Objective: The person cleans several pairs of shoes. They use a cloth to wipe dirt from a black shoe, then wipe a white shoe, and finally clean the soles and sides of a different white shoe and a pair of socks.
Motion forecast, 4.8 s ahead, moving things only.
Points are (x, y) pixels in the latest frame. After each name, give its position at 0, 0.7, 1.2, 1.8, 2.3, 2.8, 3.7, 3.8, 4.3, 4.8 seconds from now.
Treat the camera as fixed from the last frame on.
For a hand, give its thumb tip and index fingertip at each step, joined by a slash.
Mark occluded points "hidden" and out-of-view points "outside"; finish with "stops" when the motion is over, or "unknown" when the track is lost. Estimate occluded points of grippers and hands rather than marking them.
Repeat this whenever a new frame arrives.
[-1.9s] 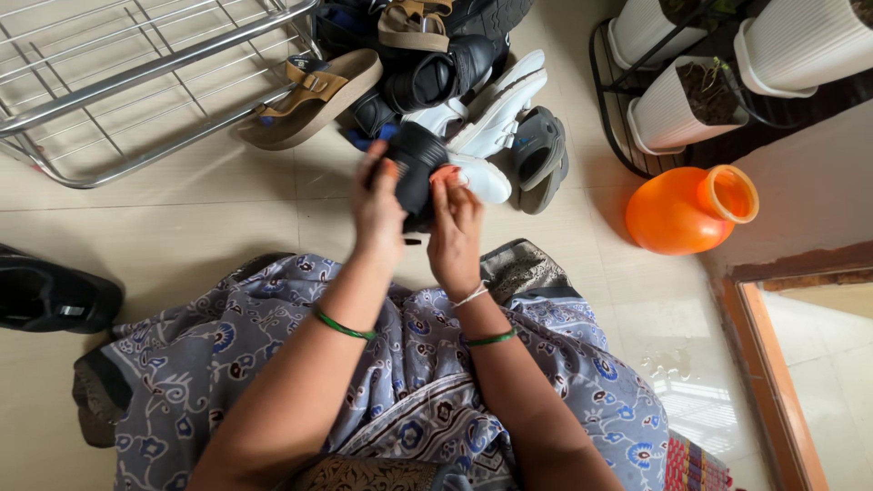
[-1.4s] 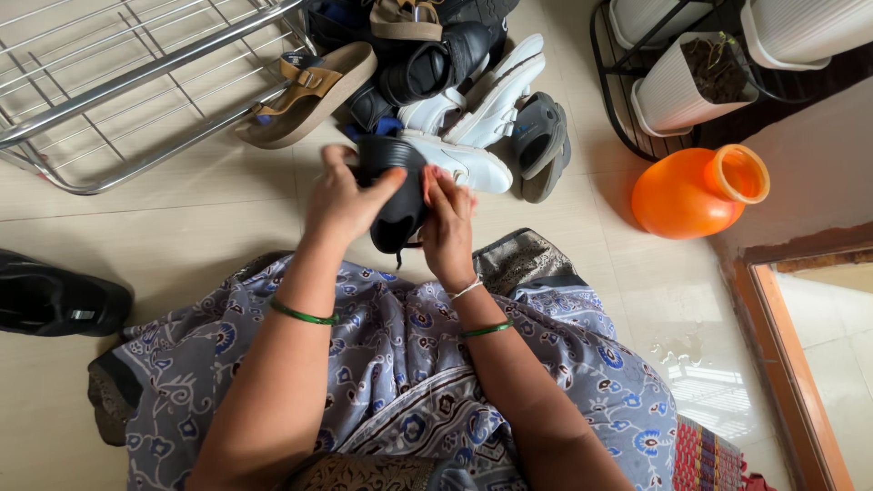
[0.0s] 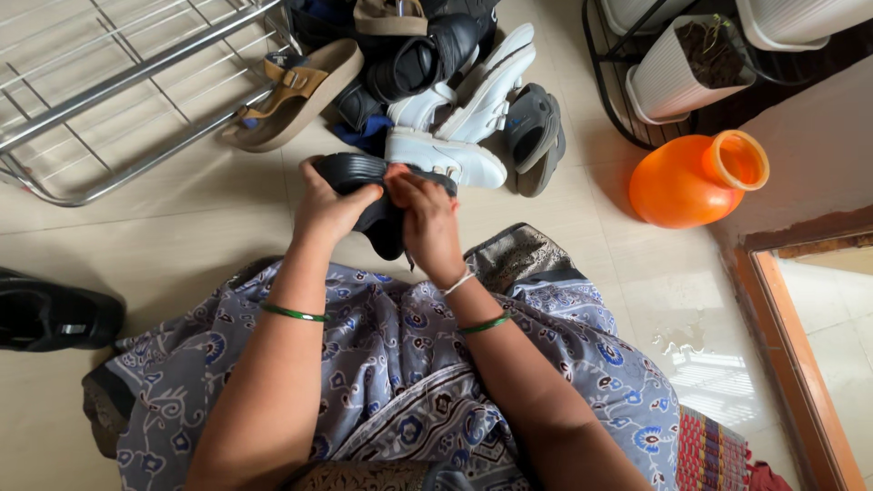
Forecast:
black lace-up sneaker: (378, 198) (369, 202) (376, 208) (372, 218) (369, 213) (357, 189) (376, 189) (384, 190) (377, 214) (389, 216)
orange cloth: (400, 177) (422, 251) (434, 239) (434, 239) (431, 241) (431, 235) (427, 258) (434, 254) (439, 253) (444, 253)
left hand: (377, 189)/(321, 158) (370, 191)/(322, 166) (342, 186)/(307, 179) (404, 229)/(374, 177) (396, 221)/(364, 171) (363, 214)/(325, 209) (403, 202)/(391, 184) (403, 202)/(394, 185) (371, 191)/(359, 185) (401, 226)/(378, 206)
right hand: (421, 209)/(406, 186) (426, 206)/(425, 186) (464, 198)/(463, 194) (459, 205)/(453, 188) (455, 213)/(456, 196) (451, 206)/(454, 187) (438, 207)/(427, 188) (454, 206)/(447, 186) (455, 215)/(444, 197) (450, 227)/(458, 198)

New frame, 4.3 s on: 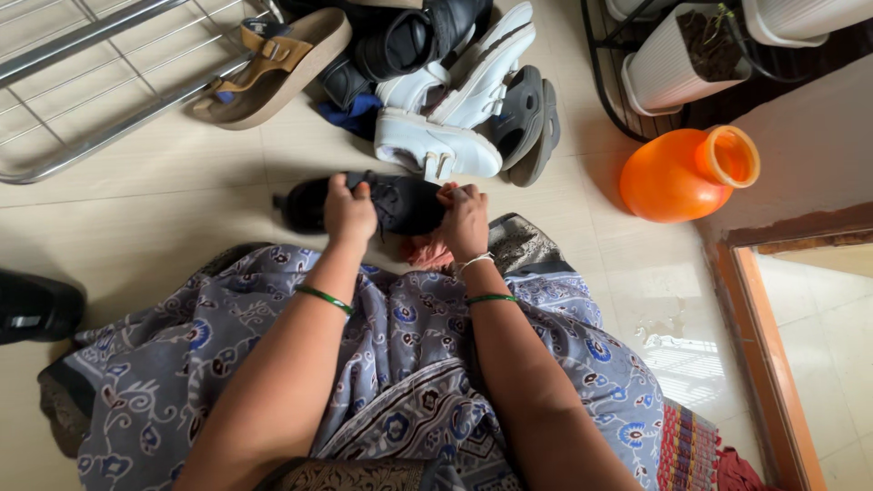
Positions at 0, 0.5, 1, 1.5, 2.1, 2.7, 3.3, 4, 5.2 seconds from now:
black lace-up sneaker: (368, 205) (381, 207) (383, 216) (403, 209) (449, 158) (453, 154) (427, 140) (432, 122) (325, 106)
orange cloth: (430, 247) (435, 247) (427, 254) (422, 250) (493, 177) (465, 247) (427, 266) (422, 271) (388, 259)
left hand: (364, 181)/(351, 173) (392, 217)/(369, 196) (386, 201)/(370, 199) (397, 183)/(392, 183) (417, 169)/(426, 164) (428, 180)/(433, 172) (403, 167)/(411, 159) (400, 158)/(416, 161) (298, 121)/(324, 120)
right hand: (448, 209)/(438, 190) (442, 221)/(452, 193) (447, 206)/(442, 190) (452, 192)/(459, 169) (510, 161)/(517, 146) (490, 161)/(499, 145) (445, 175)/(448, 161) (410, 193)/(410, 168) (407, 202)/(413, 199)

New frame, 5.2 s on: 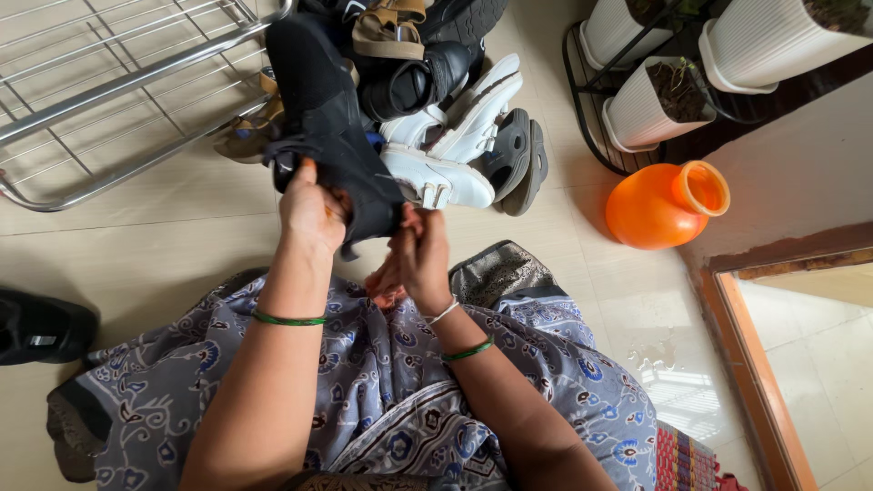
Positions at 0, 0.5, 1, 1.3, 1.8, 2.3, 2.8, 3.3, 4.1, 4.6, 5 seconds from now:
black lace-up sneaker: (331, 134) (406, 151) (401, 147) (351, 170) outside outside outside outside outside stops
black lace-up sneaker: (41, 327) (41, 327) (41, 327) (41, 327) (41, 327) (41, 327) outside outside outside stops
orange cloth: (390, 280) (426, 284) (405, 284) (430, 295) (400, 323) (92, 361) (1, 430) (34, 389) (399, 236) (403, 208) (426, 203)
white strap shoe: (436, 179) (436, 179) (436, 179) (436, 179) (436, 179) (436, 179) (436, 179) (436, 179) (436, 179) (378, 163) (411, 161)
left hand: (306, 148)/(330, 146) (431, 224)/(430, 187) (396, 200)/(392, 155) (343, 163)/(313, 112) outside (18, 392)/outside (33, 367)/(12, 350) outside (362, 217)/(336, 203) (363, 222)/(349, 179) (387, 228)/(361, 172)
right hand: (409, 224)/(415, 222) (455, 193)/(462, 188) (408, 210)/(416, 208) (447, 208)/(445, 209) (387, 246)/(392, 252) (73, 360)/(94, 362) outside (10, 390)/(23, 389) (431, 182)/(427, 176) (406, 182)/(402, 181) (431, 182)/(427, 180)

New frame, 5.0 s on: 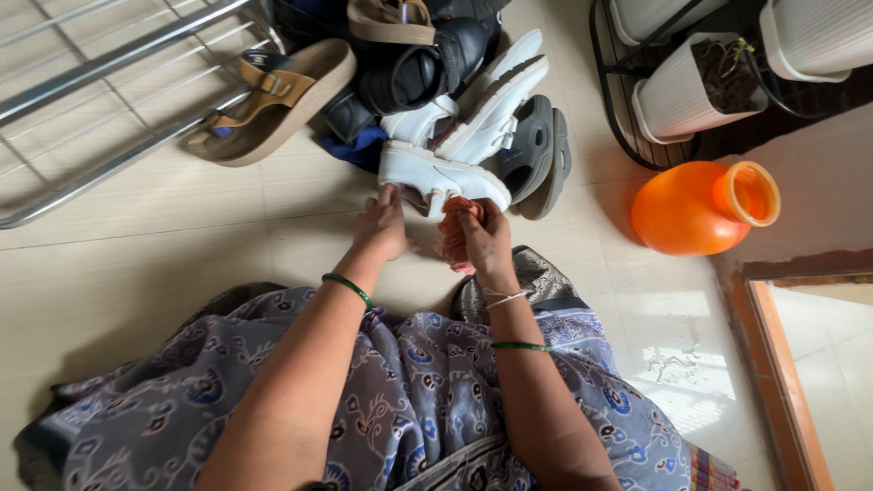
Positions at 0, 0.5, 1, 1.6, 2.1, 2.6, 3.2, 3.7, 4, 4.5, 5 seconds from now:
orange cloth: (457, 229) (475, 233) (461, 242) (481, 230) (468, 174) (459, 205) (440, 213) (449, 256) (444, 249) (441, 228) (456, 263)
white strap shoe: (442, 181) (443, 198) (443, 198) (440, 202) (439, 190) (443, 191) (442, 178) (458, 198) (453, 199) (469, 195) (455, 200)
white sock: hidden (415, 188) (322, 189) stops
left hand: (414, 249)/(392, 191) (408, 235)/(416, 189) (389, 184)/(345, 146) (428, 204)/(421, 195) (429, 170)/(419, 187) (428, 174)/(417, 191) (421, 169)/(415, 182) (436, 178)/(425, 197) (436, 178)/(427, 197) stops
right hand: (463, 209)/(459, 206) (485, 211)/(486, 209) (466, 217)/(469, 213) (491, 203)/(491, 191) (472, 203)/(459, 176) (467, 235)/(445, 213) (432, 249)/(422, 237) (462, 218)/(459, 217) (450, 228)/(450, 214) (454, 233)/(448, 220) (470, 208)/(471, 197)

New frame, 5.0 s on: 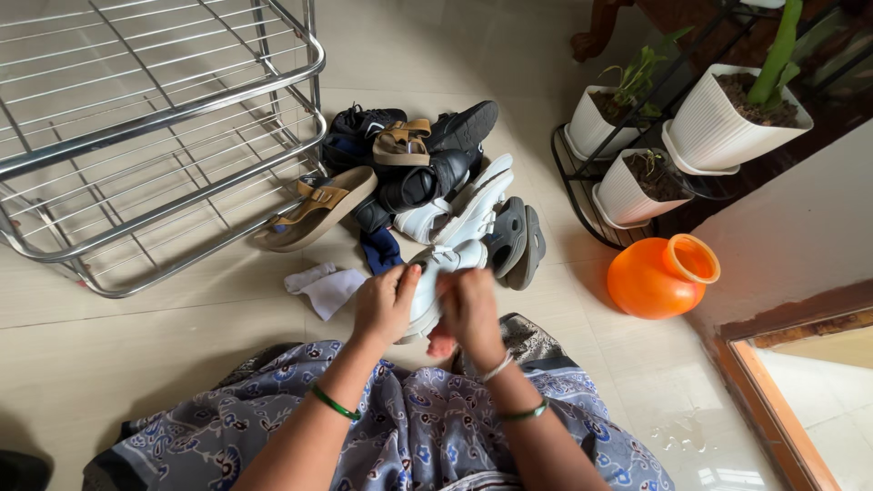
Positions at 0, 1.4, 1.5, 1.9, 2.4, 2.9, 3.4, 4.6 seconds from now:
orange cloth: (442, 336) (498, 322) (504, 321) (515, 296) (527, 262) (447, 319) (460, 307) (468, 302)
white strap shoe: (434, 280) (450, 300) (454, 299) (454, 322) (468, 320) (434, 269) (437, 270) (444, 272)
left hand: (418, 268)/(414, 283) (438, 299)/(412, 303) (435, 300)/(410, 302) (444, 337)/(431, 270) (472, 350)/(460, 282) (437, 298)/(411, 240) (435, 303)/(414, 246) (443, 305)/(425, 249)
right hand: (448, 285)/(448, 276) (532, 258)/(520, 252) (537, 260)/(519, 251) (530, 255)/(524, 260) (546, 244)/(541, 247) (470, 284)/(462, 274) (477, 265)/(473, 260) (501, 257)/(494, 245)

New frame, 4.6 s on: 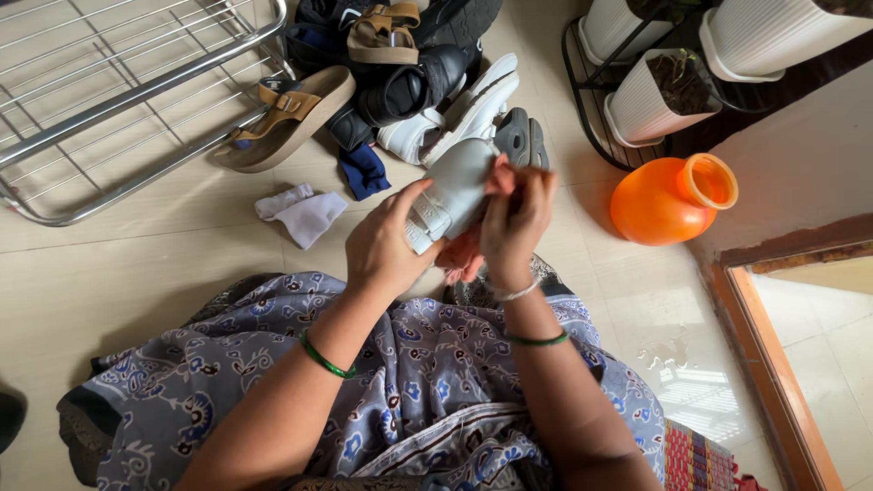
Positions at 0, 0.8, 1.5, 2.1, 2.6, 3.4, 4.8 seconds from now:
orange cloth: (471, 239) (456, 261) (507, 222) (488, 235) (458, 235) (437, 231) (425, 295)
white strap shoe: (443, 205) (414, 223) (443, 192) (412, 177) (419, 190) (417, 193) (381, 234)
left hand: (441, 242)/(422, 177) (414, 237)/(442, 205) (440, 249)/(407, 204) (435, 201)/(429, 202) (438, 238)/(426, 231) (439, 252)/(430, 243) (436, 241)/(435, 238)
right hand: (510, 188)/(504, 173) (473, 210)/(466, 199) (522, 191)/(534, 174) (501, 200)/(512, 179) (458, 210)/(460, 202) (441, 235)/(440, 206) (434, 222)/(425, 204)

